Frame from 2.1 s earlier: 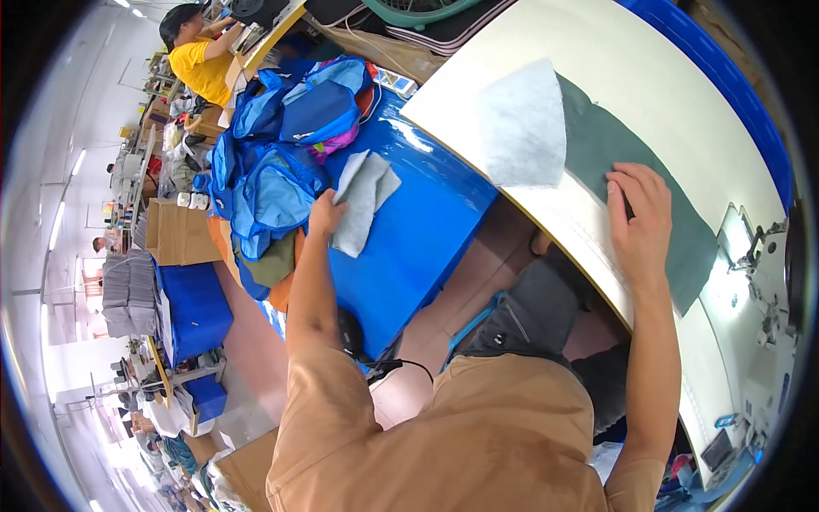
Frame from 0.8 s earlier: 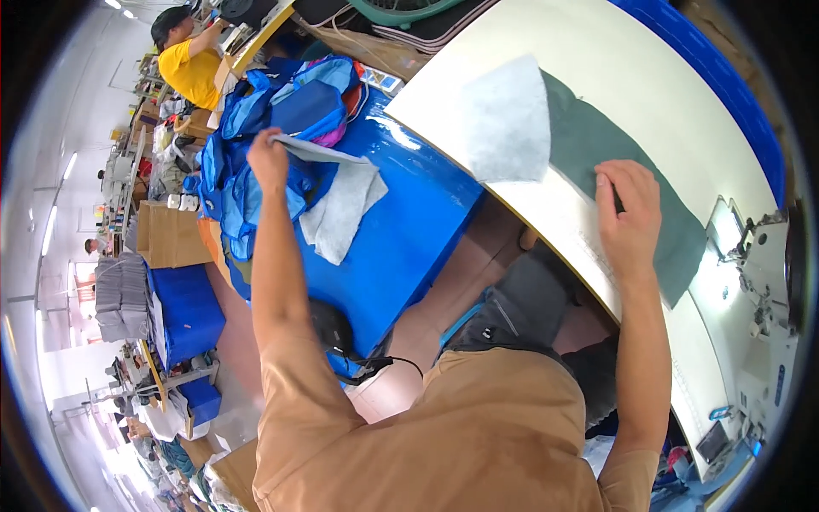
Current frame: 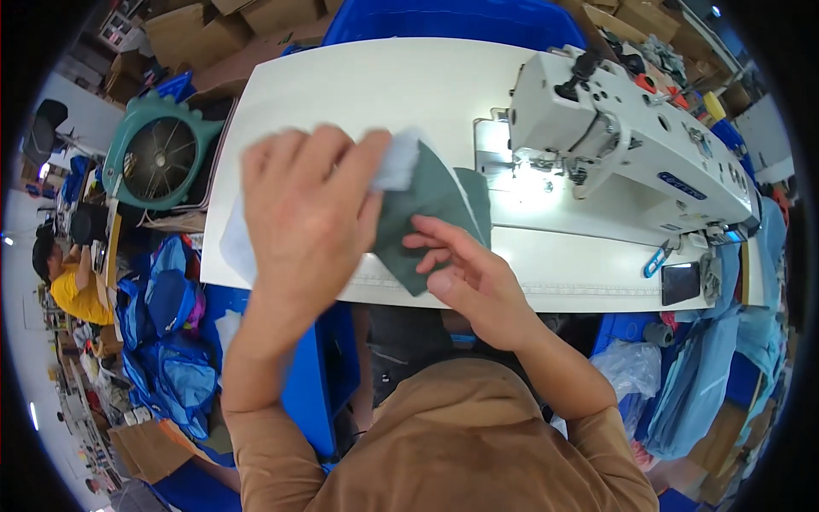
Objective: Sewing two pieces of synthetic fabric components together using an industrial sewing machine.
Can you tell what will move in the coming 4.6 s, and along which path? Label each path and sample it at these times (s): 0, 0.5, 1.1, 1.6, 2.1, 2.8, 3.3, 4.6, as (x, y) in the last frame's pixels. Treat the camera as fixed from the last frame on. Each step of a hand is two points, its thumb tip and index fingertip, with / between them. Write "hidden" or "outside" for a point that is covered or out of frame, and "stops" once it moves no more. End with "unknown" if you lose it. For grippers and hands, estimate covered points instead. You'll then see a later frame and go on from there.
green fabric panel with grey fleece backing: (422, 211) (403, 214) (383, 202) (361, 206) (553, 272) (420, 228) (416, 217) (421, 220)
left hand: (348, 179)/(372, 138) (353, 148)/(348, 146) (261, 212)/(286, 199) (423, 188)/(427, 168) (444, 413)/(450, 456) (450, 180)/(447, 167) (438, 172)/(434, 173) (464, 186)/(455, 181)
right hand: (415, 286)/(408, 231) (487, 244)/(500, 195) (474, 247)/(460, 233) (495, 270)/(499, 271) outside/(661, 494) unknown

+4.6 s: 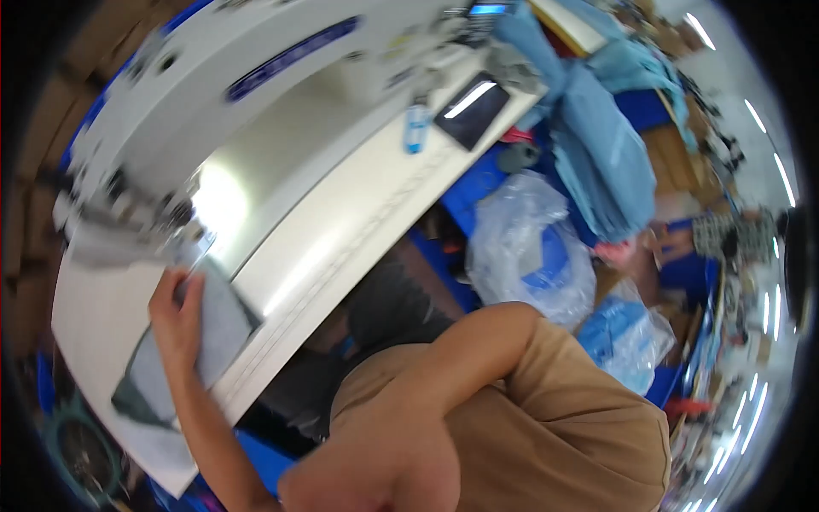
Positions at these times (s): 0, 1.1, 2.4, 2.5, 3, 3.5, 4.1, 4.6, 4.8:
green fabric panel with grey fleece backing: (198, 339) (213, 319) (211, 322) (201, 335) (197, 333) (193, 330) (201, 340) stops
green fabric panel with pale fleece end flap: (133, 399) hidden (143, 385) (138, 402) stops
left hand: (196, 278)/(190, 281) (192, 270)/(190, 278) (193, 265)/(194, 268) (189, 268)/(189, 277) (193, 264)/(189, 273) (186, 268)/(186, 273) (217, 268)/(209, 268) stops
right hand: outside (281, 332)/(284, 320) (260, 298)/(271, 311) (249, 304)/(268, 316) (260, 294)/(276, 288) (256, 294)/(231, 269) (260, 297)/(241, 269) (274, 297)/(252, 278) (273, 299)/(246, 283)

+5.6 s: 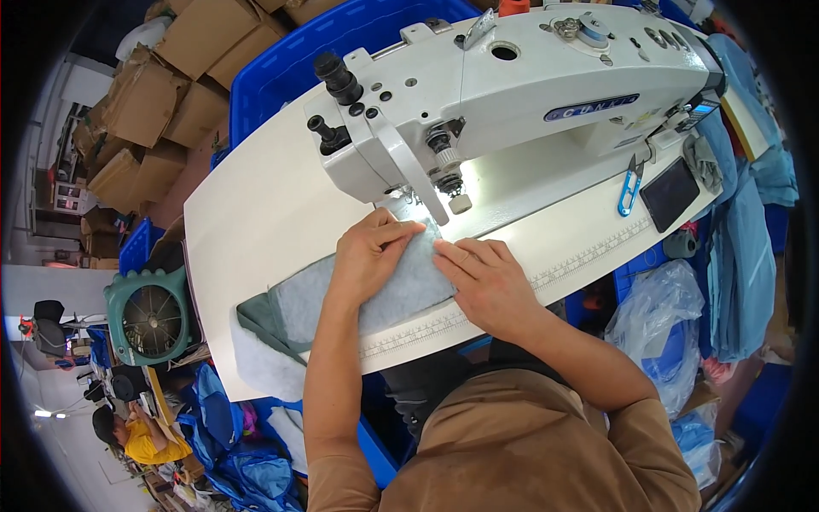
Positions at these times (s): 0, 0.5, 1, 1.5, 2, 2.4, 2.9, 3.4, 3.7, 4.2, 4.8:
right hand: (460, 286)/(443, 260) (464, 301)/(447, 279) (465, 302)/(453, 287) (468, 302)/(456, 288) (471, 300)/(458, 288) (477, 306)/(460, 288) (464, 305)/(464, 291) (477, 298)/(468, 281) (470, 287)/(464, 275) (471, 294)/(460, 283) (452, 261)/(440, 238)

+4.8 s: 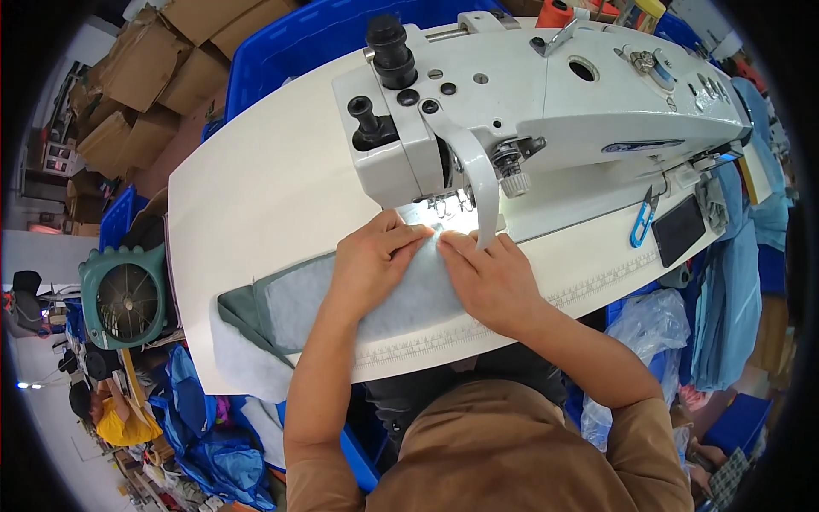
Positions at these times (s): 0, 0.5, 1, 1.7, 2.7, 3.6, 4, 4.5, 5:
green fabric panel with grey fleece backing: (365, 289) (365, 292) (364, 292) (366, 290) (367, 292) (368, 290) (364, 293) (364, 287) (362, 269)
green fabric panel with pale fleece end flap: (243, 310) (243, 310) (243, 310) (243, 310) (243, 310) (243, 310) (243, 310) (244, 306) (245, 291)
left hand: (418, 242)/(428, 230) (409, 246)/(418, 232) (408, 236)/(399, 219) (419, 232)/(408, 227) (420, 241)/(418, 232) (418, 235)/(414, 225) (420, 232)/(408, 225) (422, 229)/(412, 226) (416, 207)/(411, 203)
right hand: (459, 273)/(449, 247) (455, 264)/(445, 240) (453, 268)/(445, 245) (457, 270)/(445, 240) (463, 282)/(466, 275) (458, 273)/(444, 244) (454, 268)/(442, 241) (454, 265)/(443, 235) (461, 245)/(441, 218)

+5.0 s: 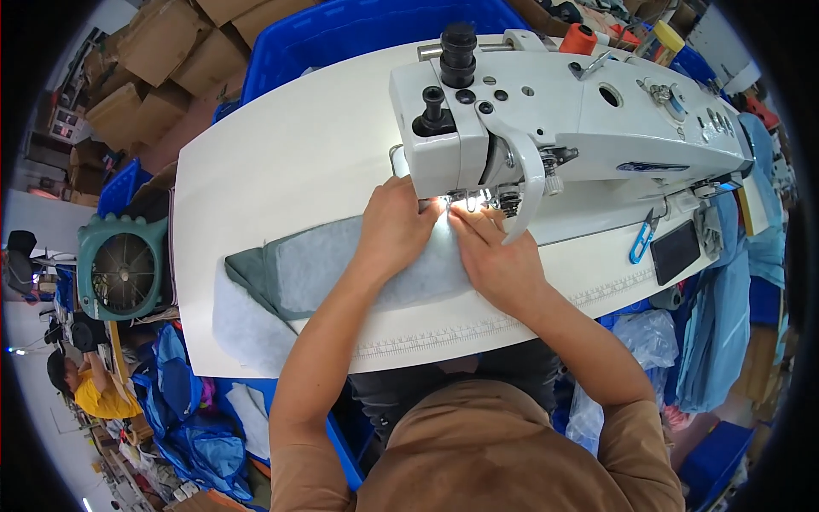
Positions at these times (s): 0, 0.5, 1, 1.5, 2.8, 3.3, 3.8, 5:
green fabric panel with grey fleece backing: (374, 260) (373, 258) (373, 256) (371, 255) (380, 251) (373, 254) (372, 243) (368, 256)
green fabric panel with pale fleece end flap: (252, 271) (251, 270) (249, 271) (250, 271) (254, 270) (251, 272) (233, 266) (254, 271)
left hand: (432, 205)/(427, 201) (434, 203)/(425, 196) (432, 198)/(424, 192) (432, 198)/(424, 191) (431, 198)/(424, 183) (428, 198)/(419, 181) (303, 264)/(299, 241) (430, 275)/(447, 265)
right hand: (472, 245)/(455, 218) (472, 244)/(459, 222) (464, 243)/(461, 233) (460, 242)/(453, 222) (458, 225)/(470, 232) (463, 266)/(460, 248) (467, 266)/(463, 255) (463, 297)/(461, 282)

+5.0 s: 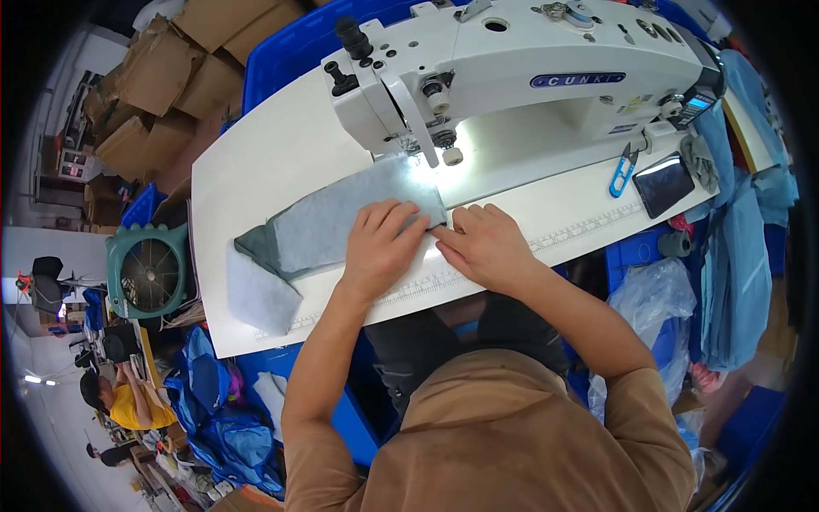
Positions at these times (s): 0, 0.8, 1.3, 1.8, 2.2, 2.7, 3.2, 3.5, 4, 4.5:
right hand: (444, 248)/(440, 235) (446, 230)/(448, 225) (457, 224)/(456, 219) (449, 227)/(445, 219) (448, 228)/(447, 224) (464, 210)/(458, 204) (459, 218)/(453, 213) (458, 228)/(449, 220) (459, 242)/(442, 225) (467, 232)/(444, 217)

